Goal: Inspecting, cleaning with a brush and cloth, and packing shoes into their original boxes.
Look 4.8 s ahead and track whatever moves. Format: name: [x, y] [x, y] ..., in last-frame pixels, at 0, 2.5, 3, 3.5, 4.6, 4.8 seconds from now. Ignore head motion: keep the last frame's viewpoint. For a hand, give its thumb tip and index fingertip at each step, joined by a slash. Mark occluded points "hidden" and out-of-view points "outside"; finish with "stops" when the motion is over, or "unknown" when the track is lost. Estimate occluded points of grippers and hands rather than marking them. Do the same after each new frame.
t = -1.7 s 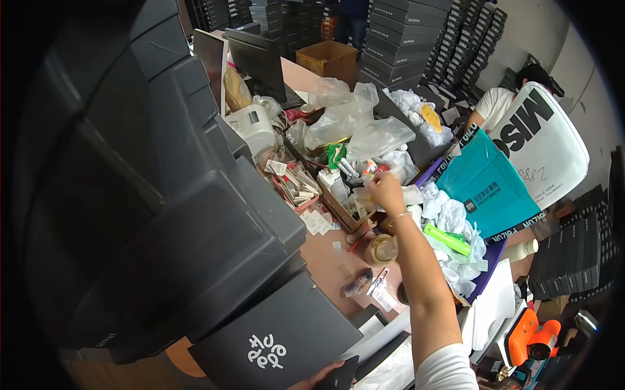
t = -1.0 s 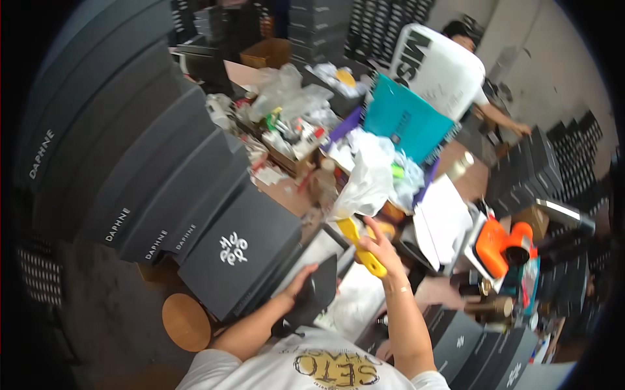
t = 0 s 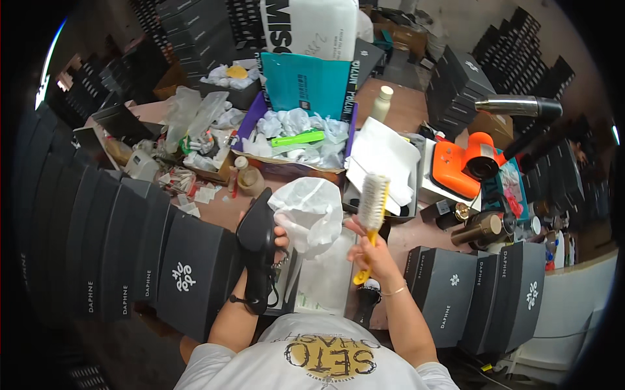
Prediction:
black slingback high-heel shoe: [257, 244] [294, 321] [296, 313] [291, 309] [309, 296] [319, 300]
yellow shoe brush: [369, 222] [317, 301] [300, 280] [304, 288] [331, 281] [345, 285]
crumpled white shoe bag: [309, 213] [408, 192] stops
left hand: [241, 213]/[277, 220] [291, 282]/[315, 272] [272, 271]/[298, 261] [268, 272]/[295, 265] [283, 274]/[299, 258] [310, 332]/[313, 308]
right hand: [356, 241]/[348, 232] [369, 267]/[361, 247] [316, 305]/[311, 281] [318, 313]/[315, 290] [324, 290]/[324, 281] [335, 293]/[333, 283]

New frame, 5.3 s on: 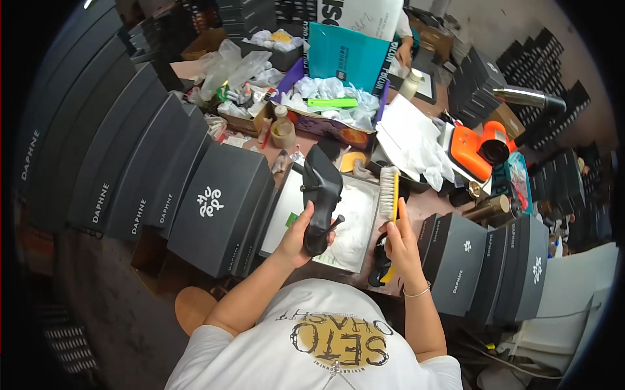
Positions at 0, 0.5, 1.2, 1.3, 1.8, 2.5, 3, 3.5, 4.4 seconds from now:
black slingback high-heel shoe: [320, 195] [319, 202] [312, 222] [312, 222] [312, 222] [312, 222] [312, 222] [309, 223] [305, 224]
black slingback high-heel shoe: [380, 261] [380, 261] [377, 253] [371, 247] [339, 266] [331, 268] [333, 249] [310, 217] [373, 242]
yellow shoe brush: [391, 210] [334, 265] [392, 265] [368, 278] [405, 267] [391, 224] [402, 208] [378, 262] [383, 251]
left hand: [309, 203]/[333, 217] [306, 208]/[325, 226] [355, 252]/[349, 234] [364, 238]/[354, 229] [333, 235]/[356, 247] [324, 239]/[350, 248] [324, 217]/[349, 228] [292, 179]/[319, 189] [308, 234]/[304, 220]
right hand: [391, 223]/[398, 199] [343, 297]/[353, 270] [375, 281]/[387, 271] [370, 294]/[382, 276] [399, 293]/[411, 272] [386, 260]/[384, 240] [397, 240]/[398, 219] [374, 293]/[380, 275] [363, 266]/[369, 253]

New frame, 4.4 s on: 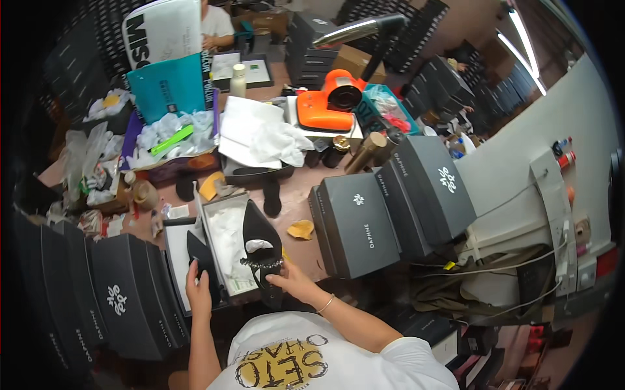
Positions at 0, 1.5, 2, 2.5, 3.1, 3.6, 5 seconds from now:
black slingback high-heel shoe: [203, 265] [211, 278] [209, 282] [219, 280] [224, 293] [232, 284] [239, 270]
black slingback high-heel shoe: [261, 252] [259, 259] [238, 263] [257, 261] [268, 264] [274, 263] [266, 263]
left hand: [208, 274]/[199, 263] [211, 294]/[217, 291] [208, 300]/[228, 291] [218, 301]/[234, 297] [231, 303]/[244, 289] [240, 302]/[251, 302] [257, 305]/[221, 278]
right hand: [267, 277]/[268, 261] [276, 271]/[264, 267] [256, 271]/[242, 273] [279, 273]/[268, 289] [284, 281]/[254, 280] [292, 281]/[267, 281] [272, 300]/[284, 261]

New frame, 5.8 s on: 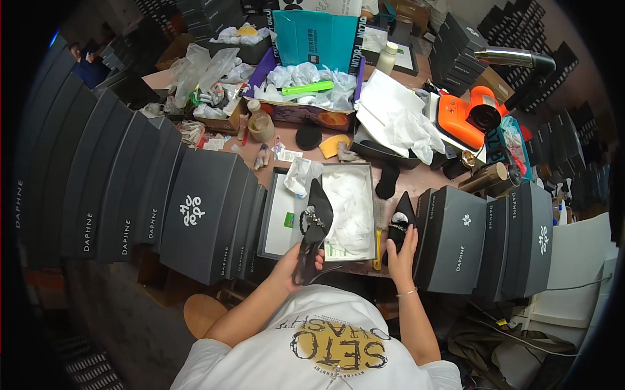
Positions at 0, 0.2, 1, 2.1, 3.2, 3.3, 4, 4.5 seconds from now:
black slingback high-heel shoe: [313, 228] [319, 234] [342, 316] [313, 352] [297, 373] [297, 373] [302, 372] [302, 382]
left hand: [307, 242]/[322, 244] [312, 243]/[332, 247] [304, 284]/[325, 282] [339, 306]/[352, 344] [308, 359]/[320, 354] [309, 359]/[321, 354] [315, 361]/[326, 349] [313, 373]/[329, 363]
right hand: [387, 244]/[408, 227] [332, 281]/[337, 263] [366, 337]/[357, 338] [361, 366]/[358, 360] [327, 369]/[329, 361] [327, 370]/[329, 361] [333, 371]/[332, 364] [325, 378]/[325, 372]

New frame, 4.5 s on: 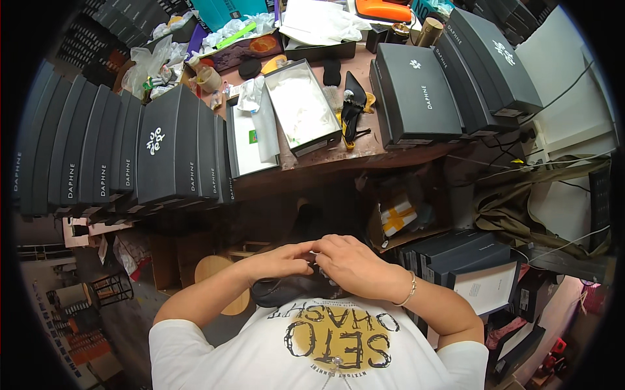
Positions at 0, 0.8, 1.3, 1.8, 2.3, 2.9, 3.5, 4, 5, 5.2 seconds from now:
black slingback high-heel shoe: [301, 287] [322, 292] [311, 284] [311, 276] [297, 256] [260, 205] [273, 128] [298, 118] [253, 137] [254, 135]
translucent white divider sheet: [267, 132] [267, 132] [267, 132] [267, 132] [267, 132] [267, 132] [267, 132] [267, 132] [267, 132] [268, 118]
left hand: [309, 269]/[328, 255] [317, 273]/[333, 267] [307, 275]/[323, 264] [305, 268]/[324, 257] [296, 249]/[313, 240] [263, 202]/[282, 195] [252, 135]/[268, 135] [300, 140]/[290, 124] [252, 139]/[247, 140] [249, 138]/[244, 140]
right hand: [326, 272]/[323, 264] [374, 240]/[376, 244] [364, 221]/[363, 226] [365, 212]/[364, 218] [353, 190]/[353, 196] [316, 127]/[315, 134] [230, 120]/[228, 109] [290, 117]/[287, 109] [250, 99]/[250, 80] [251, 100]/[253, 93]

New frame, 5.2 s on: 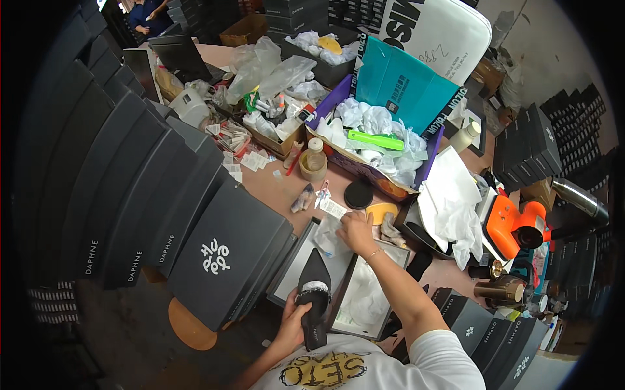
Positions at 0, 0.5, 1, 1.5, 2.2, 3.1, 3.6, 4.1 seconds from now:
black slingback high-heel shoe: [313, 295] [331, 278] [395, 320] [401, 329] [420, 322] [287, 310] [298, 331] [382, 336]
translucent white shoe bag: [365, 297] [365, 297] [365, 297] [365, 297] [373, 300] [383, 303] [345, 307] [355, 292]
small crumpled plastic bag: [329, 235] [407, 235] stops
translucent white divider sheet: [335, 263] [343, 230] [343, 241] [322, 281] [370, 343] stops
left hand: [308, 302]/[301, 284] [320, 286]/[317, 270] [336, 233]/[330, 214] [295, 294]/[294, 276] [367, 288]/[369, 287] [277, 270]/[280, 261] [316, 281]/[324, 270] [352, 265]/[352, 263]
right hand: [335, 233]/[343, 222] [332, 302]/[350, 263] [378, 347]/[399, 320] [394, 351]/[397, 331] [403, 354]/[414, 331] [307, 350]/[310, 320] [318, 356]/[317, 336] [380, 366]/[374, 341]

